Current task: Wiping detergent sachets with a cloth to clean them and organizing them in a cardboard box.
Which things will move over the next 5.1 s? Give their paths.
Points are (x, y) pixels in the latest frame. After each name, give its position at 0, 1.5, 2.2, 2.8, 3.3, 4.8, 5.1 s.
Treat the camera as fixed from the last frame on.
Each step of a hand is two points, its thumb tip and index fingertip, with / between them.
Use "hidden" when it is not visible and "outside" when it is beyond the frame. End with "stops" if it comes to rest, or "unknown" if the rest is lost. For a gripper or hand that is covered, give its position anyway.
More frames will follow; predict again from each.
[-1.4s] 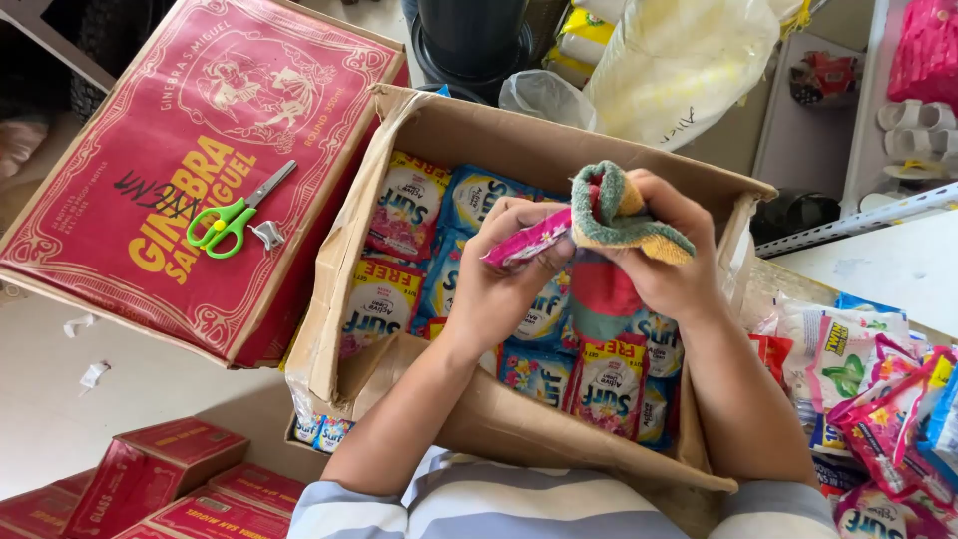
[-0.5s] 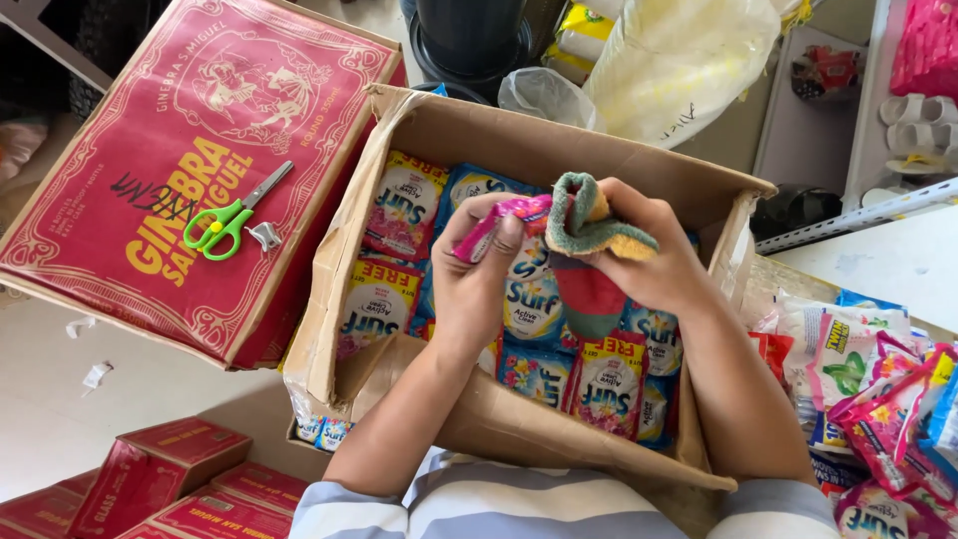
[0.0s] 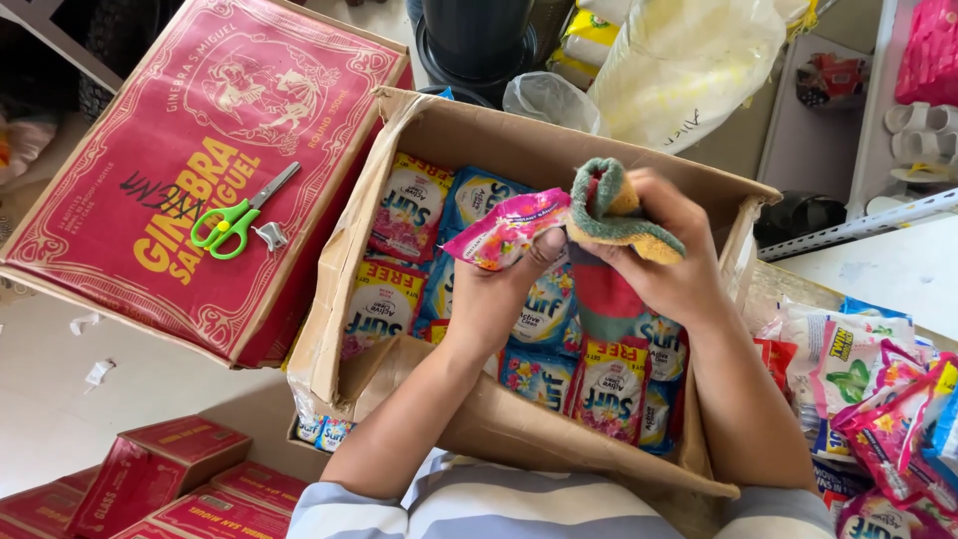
pink Surf detergent sachet: (512, 231) (515, 228) (546, 240) (547, 257) (560, 252) (492, 221) (482, 223)
multicolored striped cloth: (611, 237) (611, 271) (658, 246) (611, 247) (630, 220) (616, 231) (598, 264)
left hand: (572, 236)/(555, 210) (564, 236)/(550, 213) (567, 249)/(562, 238) (567, 266)/(566, 272) (568, 263)/(568, 257) (494, 195)/(495, 194) (490, 196)/(487, 191)
right hand: (570, 233)/(598, 213) (572, 270)/(578, 238) (602, 220)/(624, 185) (571, 245)/(593, 192) (606, 202)/(635, 167) (583, 222)/(592, 197) (560, 261)/(571, 229)

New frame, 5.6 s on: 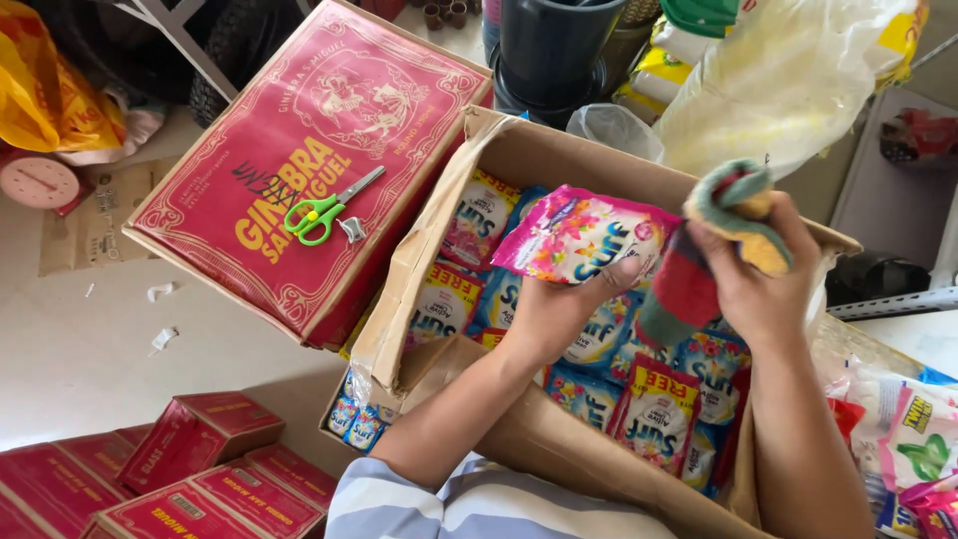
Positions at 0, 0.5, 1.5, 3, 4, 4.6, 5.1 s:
pink Surf detergent sachet: (588, 240) (604, 257) (632, 263) (619, 241) (614, 244) (629, 278) (615, 259)
multicolored striped cloth: (716, 243) (737, 255) (689, 284) (704, 278) (709, 284) (703, 257) (689, 238)
left hand: (629, 266)/(627, 236) (629, 273)/(622, 227) (616, 286)/(654, 246) (627, 255)/(623, 237) (610, 248)/(618, 224) (609, 308)/(645, 224) (622, 278)/(640, 244)
right hand: (693, 224)/(719, 204) (736, 231)/(729, 198) (665, 267)/(653, 239) (666, 258)/(669, 230) (667, 260)/(669, 247) (669, 244)/(692, 233) (675, 219)/(702, 195)

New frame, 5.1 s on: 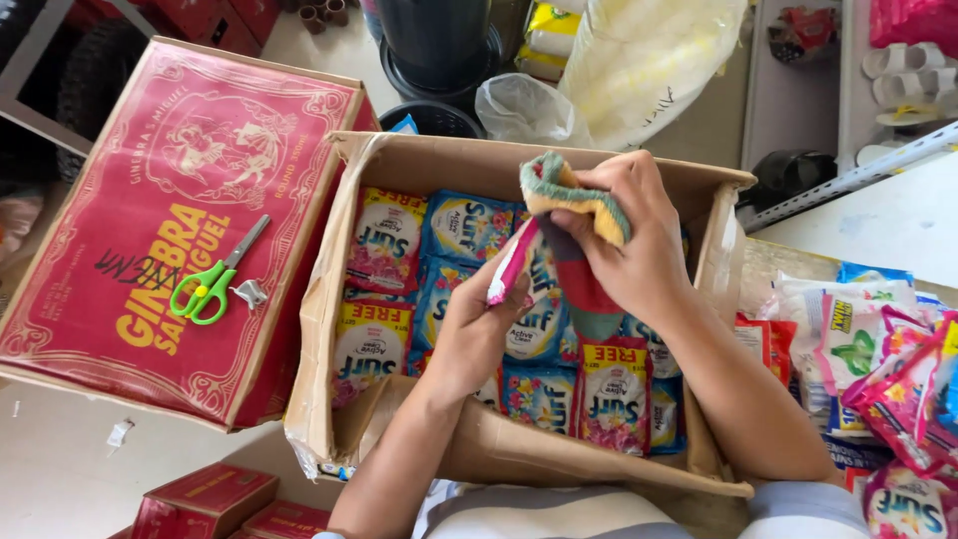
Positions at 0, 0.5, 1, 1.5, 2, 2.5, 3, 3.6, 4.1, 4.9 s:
pink Surf detergent sachet: (513, 260) (499, 233) (484, 236) (524, 176) (505, 245) (484, 240) (494, 240) (522, 261) (524, 245) (517, 298)
multicolored striped cloth: (575, 225) (616, 215) (562, 242) (598, 223) (617, 260) (514, 328) (602, 251) (535, 274) (515, 309) (531, 276)
left hand: (525, 280)/(535, 238) (481, 252)/(485, 226) (469, 245)/(478, 226) (469, 247)/(460, 223) (452, 246)/(509, 225) (440, 251)/(498, 219) (522, 294)/(487, 227) (558, 319)/(517, 222) (532, 308)/(541, 236) (523, 301)/(545, 229)
right hand: (556, 209)/(575, 178) (610, 195)/(633, 165) (542, 230)/(561, 194) (573, 206)/(601, 182) (596, 257)/(601, 205) (516, 331)/(500, 319) (594, 266)/(610, 225) (539, 269)/(527, 244) (500, 324)/(491, 291) (520, 279)/(519, 243)

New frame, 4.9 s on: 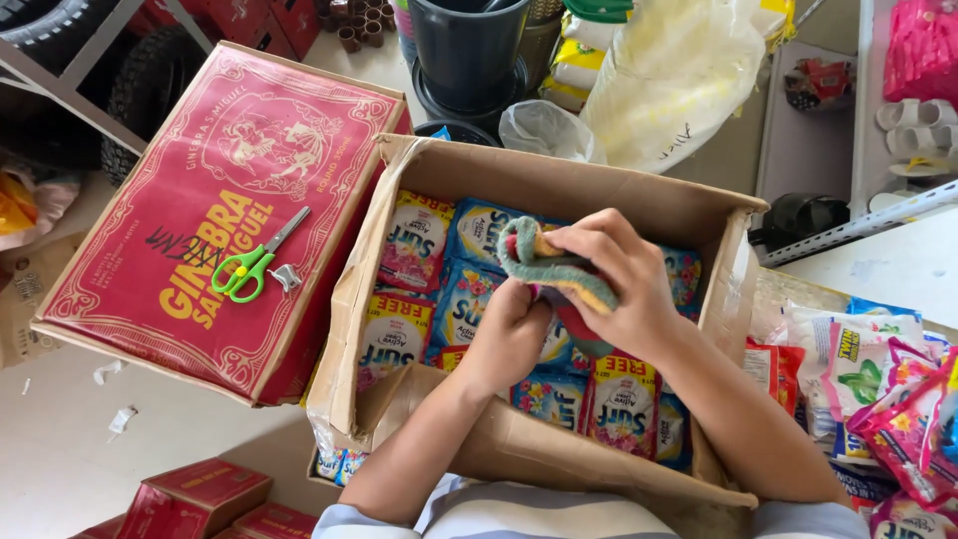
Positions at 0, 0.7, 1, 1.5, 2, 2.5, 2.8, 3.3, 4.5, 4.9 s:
pink Surf detergent sachet: (539, 293) (538, 286) (542, 292) (526, 298) (549, 272) (551, 279) (547, 279) (542, 279) (567, 307) (526, 301)
multicolored striped cloth: (554, 273) (585, 245) (597, 253) (560, 275) (587, 229) (635, 243) (549, 281) (593, 214) (610, 332) (667, 244)
left hand: (544, 298)/(570, 230) (563, 279)/(553, 232) (558, 274)/(553, 221) (551, 282)/(562, 235) (539, 282)/(525, 220) (552, 282)/(534, 208) (545, 310)/(551, 237) (535, 297)/(518, 213) (507, 244)/(598, 249) (474, 236)/(561, 222)
right hand: (543, 275)/(546, 241) (564, 242)/(590, 205) (583, 266)/(602, 229) (553, 276)/(555, 241) (580, 230)/(592, 198) (610, 246)/(651, 214) (542, 283)/(547, 251) (586, 214)/(596, 185) (591, 310)/(569, 306) (660, 229)/(691, 196)

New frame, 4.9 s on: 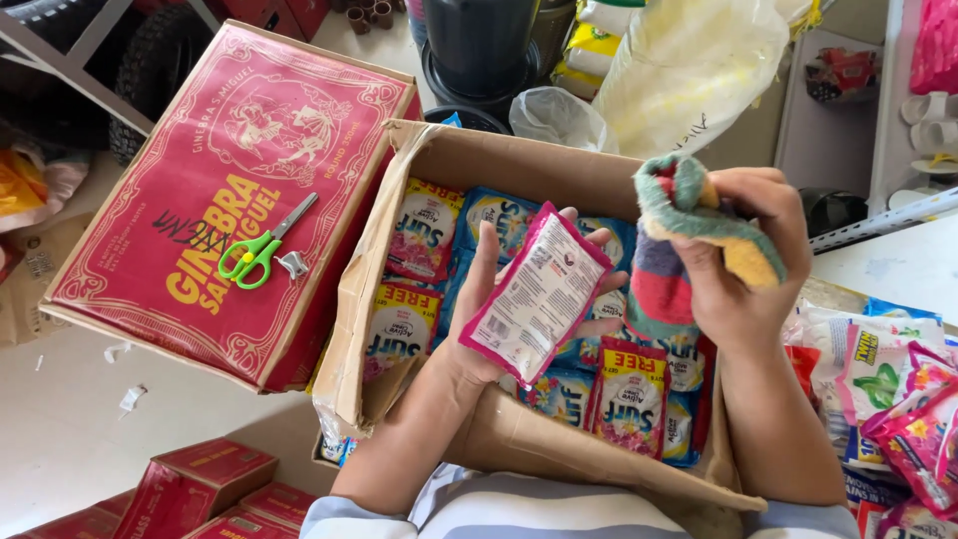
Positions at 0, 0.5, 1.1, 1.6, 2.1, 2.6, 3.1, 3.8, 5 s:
pink Surf detergent sachet: (536, 295) (539, 313) (549, 284) (552, 317) (535, 288) (525, 276) (487, 243) (498, 244) (497, 246)
multicolored striped cloth: (686, 240) (546, 246) (724, 187) (553, 266) (561, 259) (586, 235) (579, 315) (634, 229) (562, 258)
left hand: (484, 226)/(574, 214) (533, 247)/(583, 242) (554, 249)/(552, 215) (558, 274)/(563, 238) (533, 257)/(533, 247) (516, 235)/(518, 239) (468, 215)/(487, 203) (524, 247)/(505, 226) (531, 241)/(518, 225)
right hand: (679, 224)/(713, 189) (548, 252)/(550, 215) (742, 165)/(774, 142) (546, 262)/(545, 237) (566, 252)/(559, 224) (589, 236)/(590, 213) (566, 323)/(559, 298) (609, 216)/(641, 185) (560, 264)/(567, 238)

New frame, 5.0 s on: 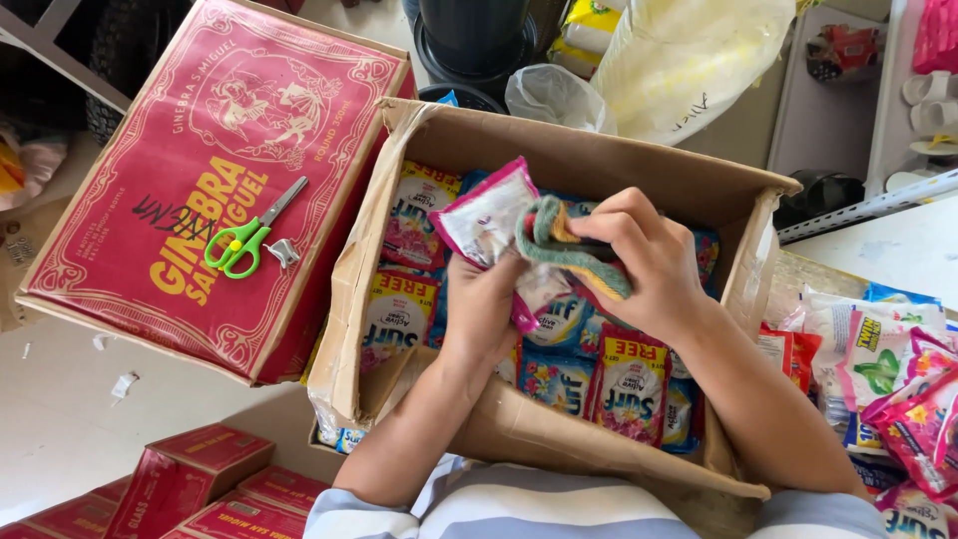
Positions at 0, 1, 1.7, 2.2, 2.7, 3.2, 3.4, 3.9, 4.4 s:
pink Surf detergent sachet: (497, 235) (492, 237) (536, 263) (553, 262) (542, 263) (545, 264) (546, 265) (543, 276) (571, 219)
multicolored striped cloth: (566, 249) (611, 258) (590, 220) (670, 193) (623, 193) (658, 212) (624, 187) (601, 269) (670, 227)
left hand: (533, 230)/(518, 212) (534, 234)/(506, 208) (591, 264)/(569, 223) (592, 279)/(571, 230) (576, 271)/(554, 226) (571, 271)/(554, 230) (574, 272)/(557, 225) (560, 291)/(572, 213) (518, 233)/(530, 217)
right hand: (563, 254)/(572, 227) (591, 277)/(610, 231) (582, 228)/(606, 201) (657, 161)/(699, 144) (611, 194)/(633, 166) (634, 204)/(678, 169) (611, 185)/(639, 152) (559, 271)/(565, 195) (635, 200)/(655, 179)

